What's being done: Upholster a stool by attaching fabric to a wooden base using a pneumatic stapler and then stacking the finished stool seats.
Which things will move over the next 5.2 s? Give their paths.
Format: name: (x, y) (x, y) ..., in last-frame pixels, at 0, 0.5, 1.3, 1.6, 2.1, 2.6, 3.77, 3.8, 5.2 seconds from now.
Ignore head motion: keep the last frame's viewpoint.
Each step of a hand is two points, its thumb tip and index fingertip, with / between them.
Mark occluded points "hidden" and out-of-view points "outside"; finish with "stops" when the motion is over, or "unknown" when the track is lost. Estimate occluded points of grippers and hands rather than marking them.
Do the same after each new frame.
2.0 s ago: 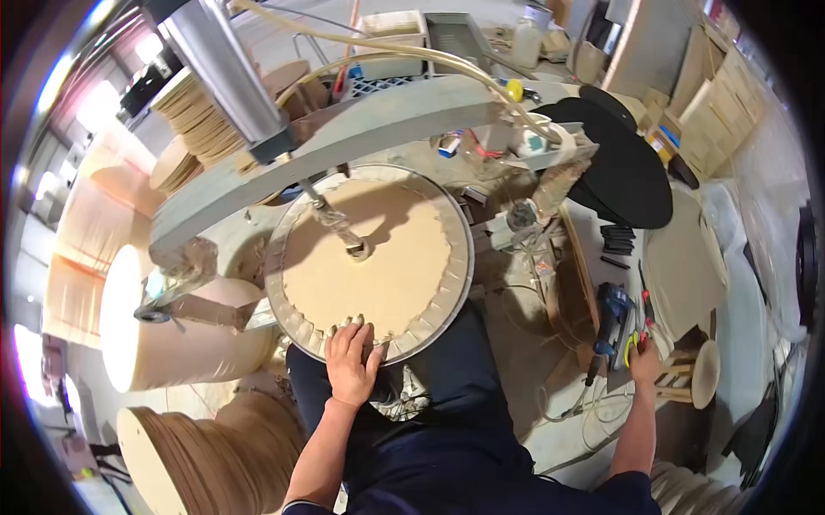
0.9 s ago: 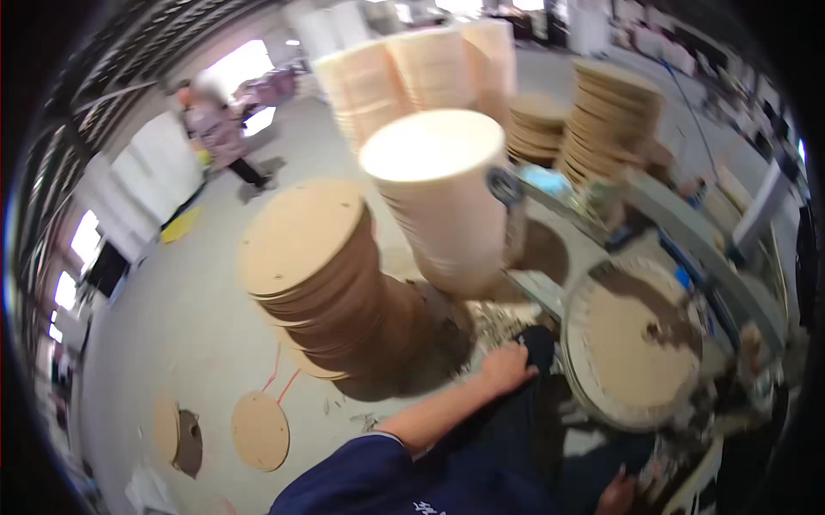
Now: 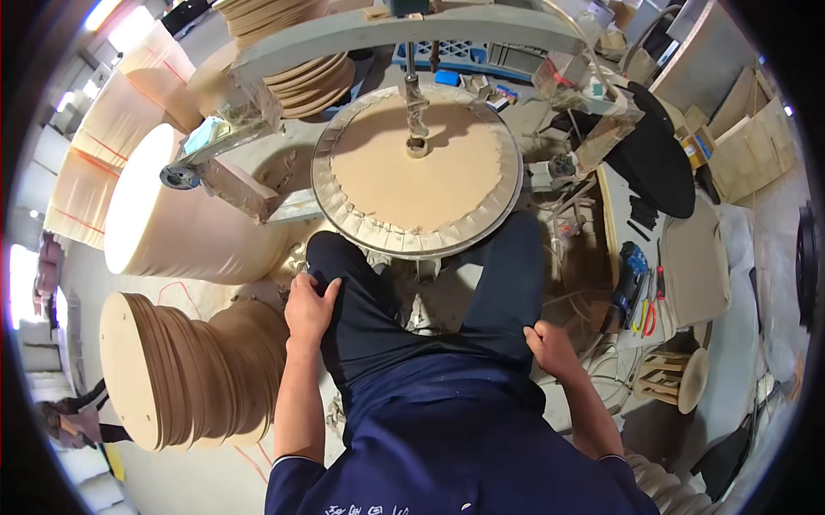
black round fabric cover: (648, 154) (648, 154) (648, 154) (648, 154) (648, 154) (648, 154) (646, 141) (649, 140) (461, 239)
left hand: (336, 280)/(313, 288) (327, 299)/(310, 312) (332, 355)/(317, 363) (340, 289)/(328, 294) (348, 288)/(339, 292) (336, 257)/(332, 261) (408, 223)/(401, 203) (409, 223)/(402, 203) (376, 219)/(375, 223)
right hand: (525, 331)/(540, 343) (518, 320)/(533, 330) (518, 310)/(538, 317) (521, 260)/(540, 269) (526, 278)/(535, 293) (522, 294)/(529, 303) (664, 185)/(660, 192) (672, 186)/(666, 193) (542, 224)/(562, 209)

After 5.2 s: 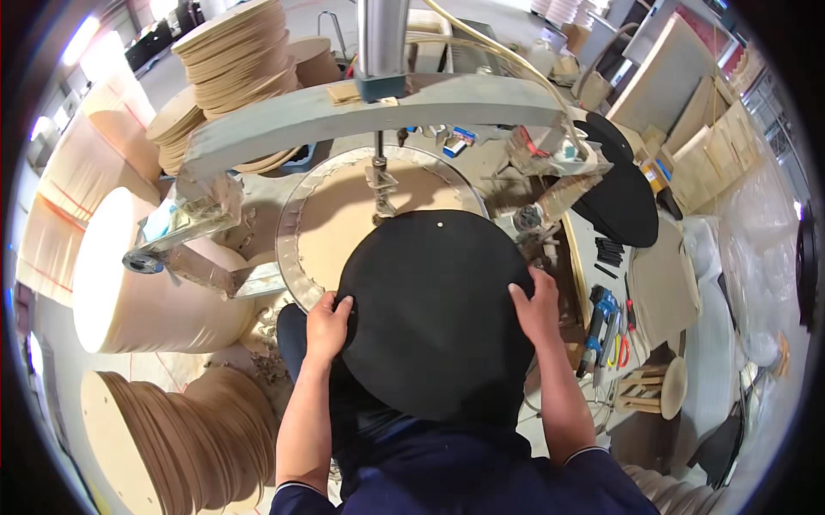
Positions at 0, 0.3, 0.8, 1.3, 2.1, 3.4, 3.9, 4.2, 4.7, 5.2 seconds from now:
black round fabric cover: (436, 313) (437, 315) (401, 322) (417, 311) (406, 273) (387, 251) (389, 246) (393, 246) (384, 245) (382, 244)
left hand: (348, 297)/(347, 299) (341, 293)/(342, 293) (325, 293)/(329, 293) (330, 305)/(331, 305) (304, 266)/(308, 268) (295, 251)/(290, 257) (293, 249)/(289, 253) (296, 244)/(293, 251) (286, 248)/(279, 255) (280, 249)/(274, 257)
right hand: (513, 287)/(532, 268) (524, 304)/(527, 304) (428, 392)/(426, 386) (509, 327)/(508, 327) (513, 250)/(515, 258) (486, 213)/(493, 223) (490, 217)/(495, 225) (492, 219)/(499, 227) (480, 221)/(487, 230) (475, 226)/(487, 225)

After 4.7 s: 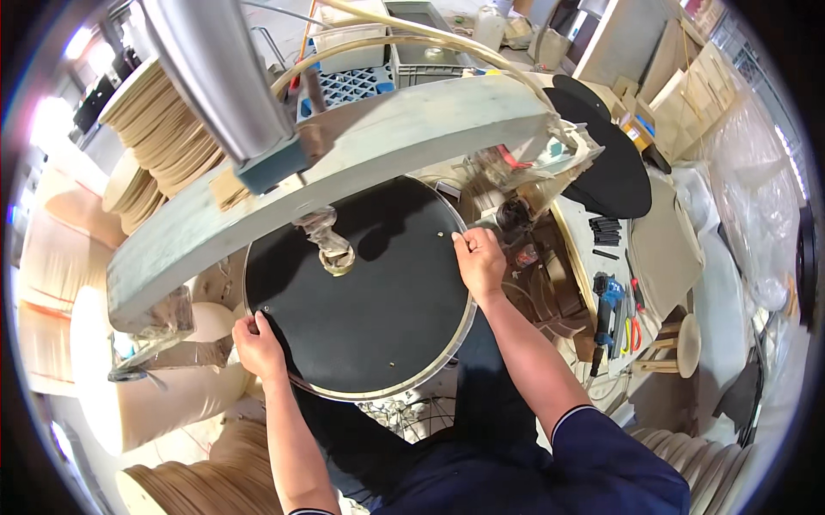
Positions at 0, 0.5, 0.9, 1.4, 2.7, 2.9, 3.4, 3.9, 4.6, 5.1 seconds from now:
left hand: (258, 313)/(254, 322) (252, 314)/(249, 324) (253, 313)/(250, 323) (259, 308)/(256, 316) (256, 309)/(254, 319) (256, 311)/(254, 321) (254, 310)/(252, 320) (254, 315)/(244, 319) (399, 386)/(379, 350) (394, 382)/(387, 351)
right hand: (456, 236)/(466, 244) (451, 240)/(465, 236) (453, 242)/(465, 234) (461, 237)/(471, 231) (458, 236)/(466, 232) (456, 235)/(465, 230) (454, 236)/(464, 227) (450, 234)/(460, 228) (465, 253)/(471, 241) (588, 316)/(603, 304)

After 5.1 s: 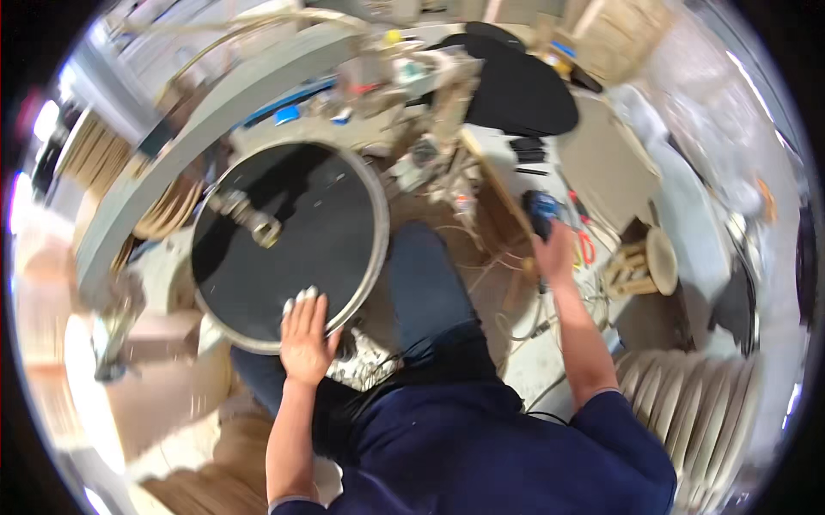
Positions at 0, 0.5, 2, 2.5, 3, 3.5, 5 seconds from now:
blue pneumatic stapler: (543, 221) (541, 216) (384, 299) (389, 299) (379, 306) (417, 287) (417, 302)
left hand: (336, 332)/(319, 300) (353, 340)/(354, 324) (352, 310)/(349, 302) (353, 308)/(349, 298) (359, 318)/(350, 308) (365, 308)/(355, 299) (319, 336)/(312, 326)
right hand: (529, 236)/(543, 221) (537, 231)/(553, 214) (391, 326)/(403, 320) (396, 323)/(406, 315) (387, 328)/(397, 319) (420, 309)/(422, 305) (423, 322)/(428, 320)

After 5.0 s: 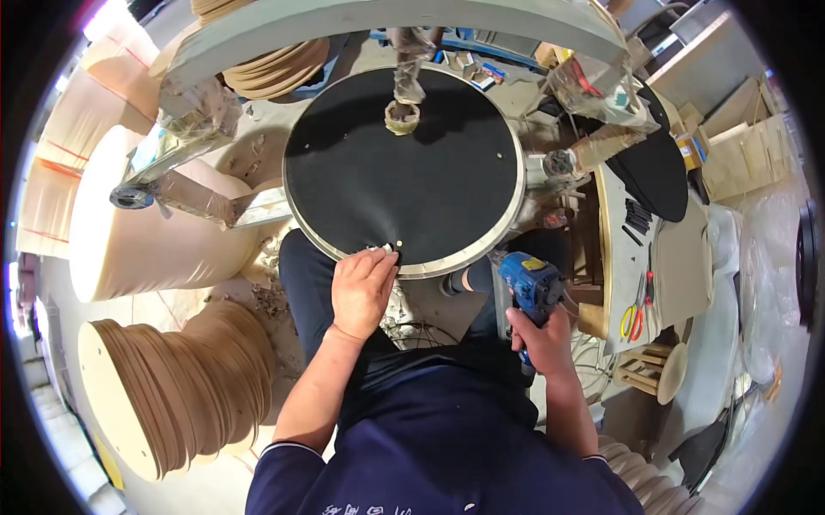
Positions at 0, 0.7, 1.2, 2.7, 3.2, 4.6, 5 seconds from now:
blue pneumatic stapler: (530, 294) (533, 298) (520, 296) (531, 287) (522, 296) (480, 283) (513, 282)
left hand: (394, 271)/(396, 257) (431, 266)/(433, 256) (428, 274)/(436, 259) (388, 283)/(388, 273) (437, 275)/(440, 243) (432, 276)/(441, 263) (439, 272)/(444, 261)
right hand: (510, 312)/(512, 312) (516, 319)/(516, 322) (505, 318)/(509, 327) (514, 308)/(509, 297) (508, 322)/(511, 331) (470, 306)/(473, 301) (500, 299)/(497, 295)

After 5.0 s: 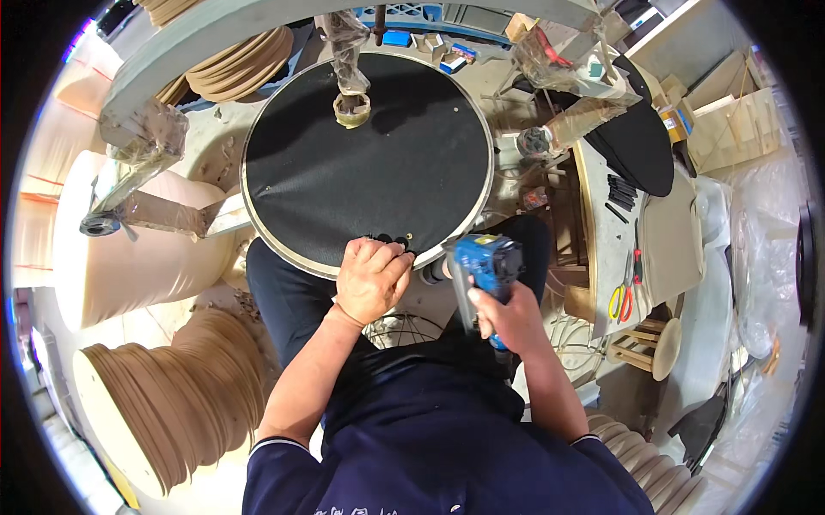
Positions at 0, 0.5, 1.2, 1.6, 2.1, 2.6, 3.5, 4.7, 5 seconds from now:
blue pneumatic stapler: (486, 273) (521, 279) (489, 289) (482, 288) (487, 290) (474, 290) (440, 271) (490, 270) (493, 268)
left hand: (408, 268)/(411, 256) (473, 240)/(475, 214) (305, 244)/(302, 221) (358, 263)/(348, 238) (374, 258)/(383, 234) (388, 260)/(393, 250) (395, 277)/(399, 259) (366, 266)/(369, 251) (377, 267)/(382, 254)
right hand: (472, 293)/(470, 288) (501, 299)/(500, 289) (476, 313)/(474, 301) (469, 316)/(469, 310) (473, 317)/(475, 319) (463, 316)/(467, 323) (428, 298)/(436, 290) (475, 291)/(479, 296) (478, 290)/(481, 296)

